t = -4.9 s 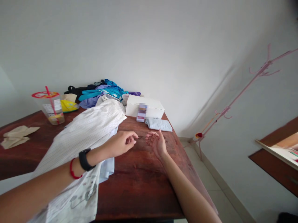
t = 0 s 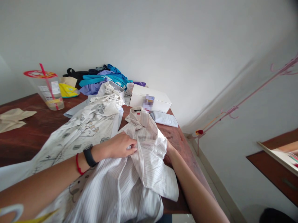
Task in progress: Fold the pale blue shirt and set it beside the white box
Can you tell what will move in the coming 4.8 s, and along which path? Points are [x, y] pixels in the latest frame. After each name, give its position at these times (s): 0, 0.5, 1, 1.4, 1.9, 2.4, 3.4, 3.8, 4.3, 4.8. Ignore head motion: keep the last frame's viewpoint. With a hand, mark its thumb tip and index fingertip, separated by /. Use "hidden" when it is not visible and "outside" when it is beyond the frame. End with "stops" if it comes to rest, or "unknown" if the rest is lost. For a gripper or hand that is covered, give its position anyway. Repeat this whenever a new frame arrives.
white pinstriped button-up shirt: [130, 170] [130, 171] [131, 170] [129, 168] [127, 167] [126, 167] [126, 168] [127, 168] [126, 168] [124, 158]
left hand: [136, 148]/[130, 151] [136, 148]/[131, 151] [134, 147]/[131, 148] [119, 129]/[118, 125] [115, 137]/[113, 131] [114, 136]/[113, 131] [115, 135]/[114, 132] [115, 135]/[114, 131] [114, 134]/[114, 131] [106, 112]/[103, 109]

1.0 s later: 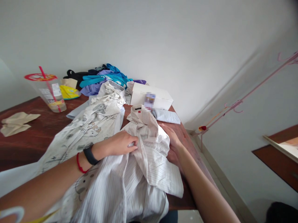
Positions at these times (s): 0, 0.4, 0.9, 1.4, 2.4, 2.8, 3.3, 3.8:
white pinstriped button-up shirt: [134, 169] [132, 167] [130, 166] [130, 166] [130, 166] [130, 167] [130, 166] [127, 157]
left hand: [136, 146]/[134, 147] [121, 129]/[119, 125] [117, 136]/[115, 131] [116, 135]/[115, 131] [117, 135]/[116, 131] [117, 135]/[116, 131] [116, 133]/[116, 131] [107, 112]/[104, 109]

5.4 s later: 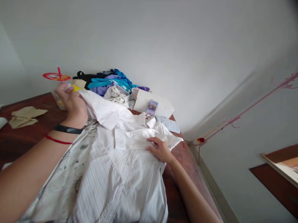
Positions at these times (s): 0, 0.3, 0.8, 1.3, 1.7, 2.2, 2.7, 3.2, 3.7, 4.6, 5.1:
left hand: [92, 87]/[90, 78] [131, 126]/[138, 120] [134, 146]/[137, 142] [133, 147]/[137, 142] [133, 147]/[137, 142] [133, 148]/[137, 142] [133, 147]/[137, 142] [133, 148]/[137, 142] [134, 147]/[137, 142] [137, 137]/[138, 126] [130, 145]/[132, 140]
right hand: [147, 147]/[147, 140] [147, 149]/[145, 145] [151, 143]/[150, 142] [151, 143]/[149, 143] [151, 144]/[148, 143] [151, 144]/[148, 144] [150, 144]/[148, 144] [150, 144]/[148, 144] [150, 144]/[148, 144] [168, 136]/[166, 134] unknown

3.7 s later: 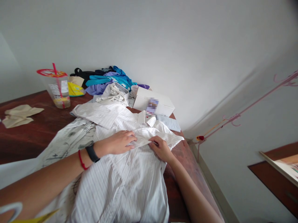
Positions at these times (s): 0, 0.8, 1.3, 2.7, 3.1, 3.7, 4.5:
white pinstriped button-up shirt: [125, 165] [123, 165] [129, 161] outside outside [125, 195] [132, 166]
left hand: [134, 146]/[137, 141] [137, 136]/[138, 124] [130, 144]/[132, 139] outside unknown
right hand: [151, 143]/[148, 143] [169, 135]/[167, 133] unknown

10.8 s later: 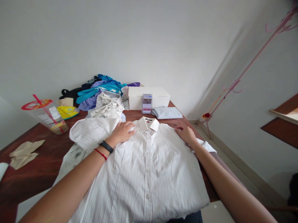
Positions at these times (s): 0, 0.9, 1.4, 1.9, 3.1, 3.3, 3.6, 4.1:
right hand: [176, 129]/[175, 130] [180, 127]/[178, 127] [177, 129]/[177, 129] [177, 129]/[176, 130] [177, 129]/[177, 129] [177, 129]/[176, 129] [177, 129]/[176, 129] [182, 127]/[181, 127]

